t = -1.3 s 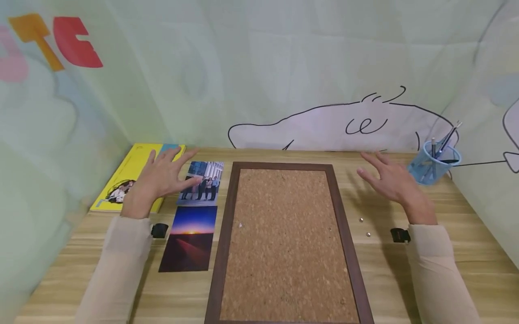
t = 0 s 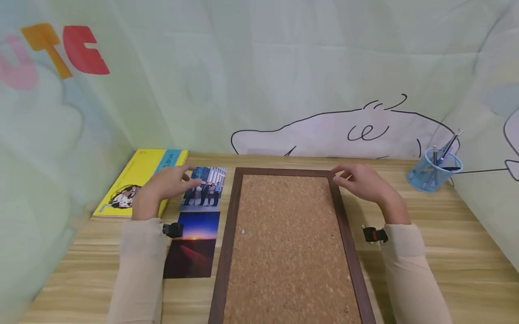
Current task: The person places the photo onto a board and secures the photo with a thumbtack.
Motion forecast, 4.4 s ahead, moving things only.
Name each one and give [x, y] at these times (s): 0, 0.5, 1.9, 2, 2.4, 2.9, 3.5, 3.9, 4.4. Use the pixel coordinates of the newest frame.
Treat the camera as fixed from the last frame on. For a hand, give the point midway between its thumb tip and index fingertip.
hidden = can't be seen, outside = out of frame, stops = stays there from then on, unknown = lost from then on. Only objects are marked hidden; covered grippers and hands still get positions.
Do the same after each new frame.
left hand: [192, 174] [186, 175] [192, 185] [191, 186] [189, 190] [187, 191] [190, 185] [194, 184] [205, 175]
right hand: [322, 176] [331, 186] [349, 226] stops

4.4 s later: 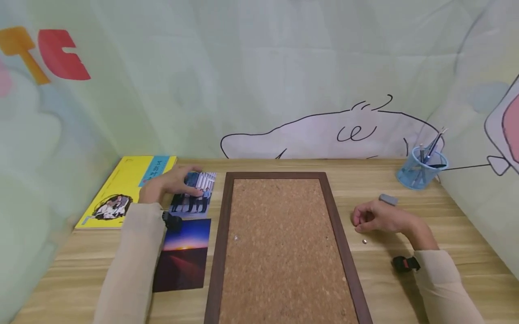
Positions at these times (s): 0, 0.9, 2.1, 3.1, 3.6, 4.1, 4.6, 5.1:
group photo of people: [193, 193] [195, 191] [194, 192] [184, 181] [188, 185] [203, 192] [203, 185] [211, 190]
small metal thumbtack: [355, 228] [354, 227] [355, 226] [356, 220] [350, 213] [338, 203] [323, 188] [311, 181]
left hand: [195, 180] [194, 177] [189, 170] [176, 154] [179, 158] [198, 163] [198, 156] [204, 161]
right hand: [345, 228] [344, 227] [345, 225] [344, 218] [340, 211] [327, 203] [313, 190] [301, 183]

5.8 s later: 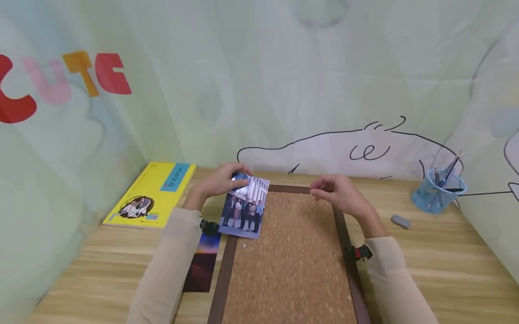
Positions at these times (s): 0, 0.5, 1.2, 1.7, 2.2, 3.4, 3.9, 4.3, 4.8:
group photo of people: [244, 206] [256, 207] [268, 210] [271, 218] stops
small metal thumbtack: [311, 191] [302, 185] [295, 182] [294, 191] [298, 207] hidden hidden [310, 303] [311, 246]
left hand: [242, 178] [254, 181] [267, 182] [267, 191] [268, 192] [255, 207] [257, 208] [255, 204] [256, 201]
right hand: [301, 191] [292, 186] [287, 180] [287, 188] [290, 206] outside outside [299, 302] [301, 244]

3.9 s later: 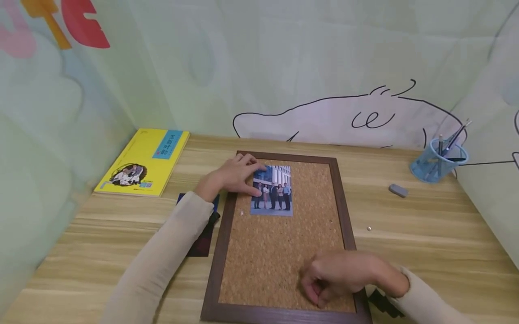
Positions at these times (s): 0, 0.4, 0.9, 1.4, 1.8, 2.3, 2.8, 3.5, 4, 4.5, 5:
group photo of people: [272, 190] [272, 191] [271, 190] [278, 195] [283, 197] stops
small metal thumbtack: hidden [307, 272] [309, 218] [300, 180] [290, 166] [281, 162] [285, 170] [284, 173] stops
left hand: [255, 181] [253, 176] [253, 173] [262, 170] [265, 173] stops
right hand: [309, 300] [296, 270] [300, 216] [290, 180] [282, 165] [272, 161] [277, 167] [276, 171] stops

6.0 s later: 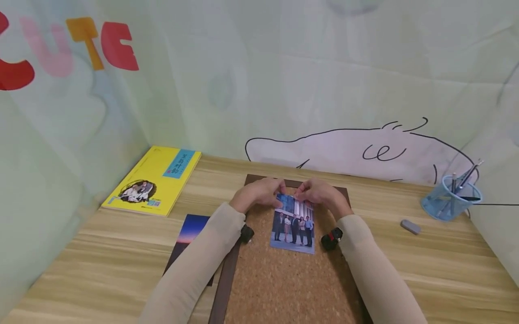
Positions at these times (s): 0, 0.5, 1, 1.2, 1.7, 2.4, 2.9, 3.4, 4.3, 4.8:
sunset photo: [187, 236] [187, 236] [187, 236] [187, 236] [187, 236] [187, 236] [187, 236] [187, 236] [198, 252] [199, 251]
left hand: [274, 198] [274, 199] [274, 199] [275, 199] [271, 200] [238, 208] [209, 220] [195, 226] [194, 230] [194, 230]
right hand: [286, 196] [285, 197] [289, 196] [291, 195] [286, 196] [299, 198] [323, 210] [350, 234] [367, 261] [369, 259]

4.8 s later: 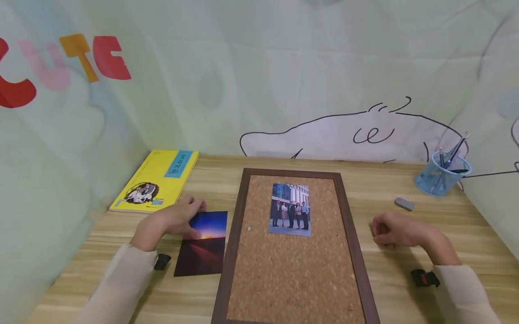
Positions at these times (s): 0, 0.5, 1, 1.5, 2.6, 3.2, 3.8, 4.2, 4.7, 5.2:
sunset photo: [202, 242] [200, 245] [199, 249] [186, 254] [243, 250] [269, 253] [284, 255] [288, 261] [295, 268] [295, 270]
small metal thumbtack: [374, 238] [375, 237] [375, 235] [372, 232] [341, 205] [319, 197] [301, 197] [290, 208] [285, 216] [284, 226]
left hand: [196, 224] [196, 225] [189, 225] [177, 230] [224, 226] [251, 227] [266, 229] [272, 231] [273, 237] [272, 237]
right hand: [363, 238] [363, 237] [364, 235] [361, 230] [330, 206] [308, 197] [292, 197] [281, 206] [277, 217] [275, 224]

